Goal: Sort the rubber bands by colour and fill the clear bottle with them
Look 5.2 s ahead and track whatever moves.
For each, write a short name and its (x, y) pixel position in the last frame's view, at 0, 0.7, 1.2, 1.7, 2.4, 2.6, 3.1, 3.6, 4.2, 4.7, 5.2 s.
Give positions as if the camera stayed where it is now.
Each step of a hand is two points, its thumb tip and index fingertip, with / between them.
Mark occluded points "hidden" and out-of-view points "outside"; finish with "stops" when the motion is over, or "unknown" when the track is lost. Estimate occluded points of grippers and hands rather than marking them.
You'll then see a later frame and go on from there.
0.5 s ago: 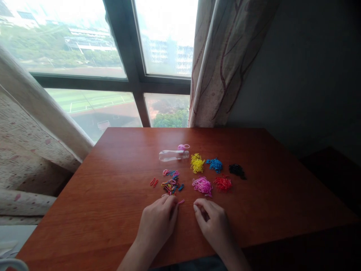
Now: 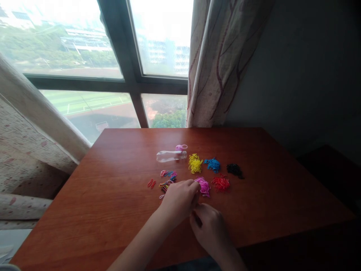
red rubber band: hidden hidden (174, 200) (174, 200) (175, 200) (179, 199) (224, 186) hidden hidden hidden hidden
left hand: (196, 192)/(196, 194) (184, 184)/(187, 185) (157, 197)/(161, 193) (158, 199)/(161, 198) (158, 198)/(161, 199) (158, 199)/(161, 198) (158, 199)/(161, 199) (158, 199)/(160, 199) (158, 201)/(161, 201) (161, 204)/(161, 207) (159, 201)/(162, 203)
right hand: (196, 213)/(193, 219) (194, 211)/(190, 215) (193, 210)/(189, 214) (189, 205)/(185, 210) (179, 202)/(177, 207) (183, 204)/(181, 208) (227, 187)/(226, 187) (222, 189)/(222, 188) (199, 203)/(196, 204) (194, 206)/(191, 209) (183, 193)/(180, 186)

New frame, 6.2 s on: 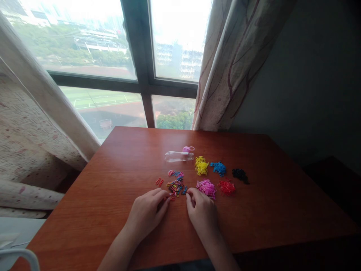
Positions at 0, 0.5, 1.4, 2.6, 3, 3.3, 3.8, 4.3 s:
black rubber band: (187, 191) (183, 198) (245, 179) hidden hidden hidden hidden hidden
right hand: (191, 195)/(187, 196) (189, 200)/(186, 203) (250, 182)/(248, 180) (195, 202)/(190, 204) stops

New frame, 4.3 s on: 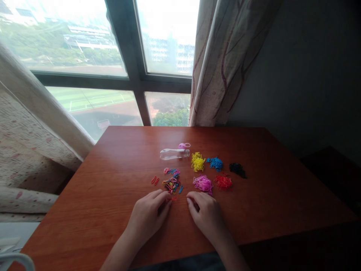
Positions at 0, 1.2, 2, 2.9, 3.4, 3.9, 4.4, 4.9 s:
pink rubber band: (170, 195) (199, 179) hidden hidden hidden hidden hidden hidden
blue rubber band: (181, 190) (181, 190) (181, 190) (181, 190) (179, 187) (180, 190) (220, 165) hidden
left hand: (169, 201)/(171, 202) (194, 182)/(196, 184) (183, 180)/(184, 181) (164, 193)/(165, 194) stops
right hand: (192, 199)/(187, 201) (192, 204)/(189, 208) (191, 203)/(186, 204) (187, 195)/(184, 197) (185, 192)/(183, 195) (185, 195)/(183, 200) (223, 164)/(223, 167) (217, 172)/(217, 173)

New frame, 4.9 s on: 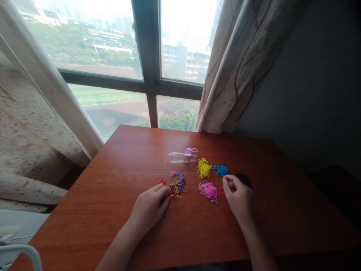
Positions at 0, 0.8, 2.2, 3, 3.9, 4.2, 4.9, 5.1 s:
black rubber band: hidden hidden hidden hidden (184, 185) (183, 185) (247, 182) (248, 182)
right hand: (224, 179)/(223, 180) (193, 209)/(189, 212) (192, 206)/(187, 207) (189, 193)/(185, 191) (188, 188)/(185, 188) (187, 189)/(185, 191) (250, 183)/(250, 184) (253, 184)/(252, 183)

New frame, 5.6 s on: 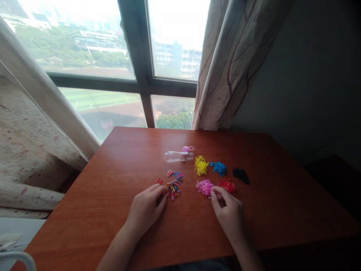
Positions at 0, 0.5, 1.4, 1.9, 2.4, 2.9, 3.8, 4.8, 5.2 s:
left hand: (165, 195)/(168, 197) (166, 194)/(167, 195) (167, 193)/(171, 187) (169, 190)/(173, 185) (169, 189)/(170, 190) (168, 190)/(168, 192) (162, 188)/(163, 188) (166, 187)/(166, 189) (167, 188)/(167, 191)
right hand: (214, 193)/(210, 192) (194, 202)/(189, 203) stops

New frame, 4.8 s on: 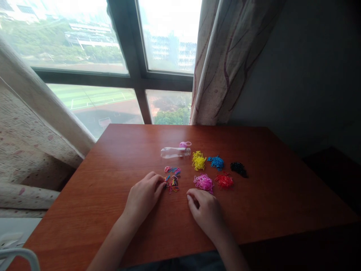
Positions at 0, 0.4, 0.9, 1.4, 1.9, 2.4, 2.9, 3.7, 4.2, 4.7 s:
yellow rubber band: (168, 181) (168, 183) (199, 156) hidden hidden hidden hidden hidden hidden hidden
black rubber band: hidden hidden hidden hidden hidden (177, 176) (181, 181) (244, 170) hidden hidden
left hand: (163, 183)/(164, 185) (164, 184)/(164, 187) (197, 156)/(197, 156) (181, 167)/(183, 168) (160, 189)/(163, 188) stops
right hand: (192, 196)/(187, 198) (191, 196)/(187, 198) (192, 197)/(186, 198) (191, 197)/(186, 199) (186, 194)/(182, 195) (182, 180)/(179, 178) (186, 185)/(183, 187) (248, 171)/(247, 172) (234, 177)/(233, 178) (187, 196)/(182, 195)

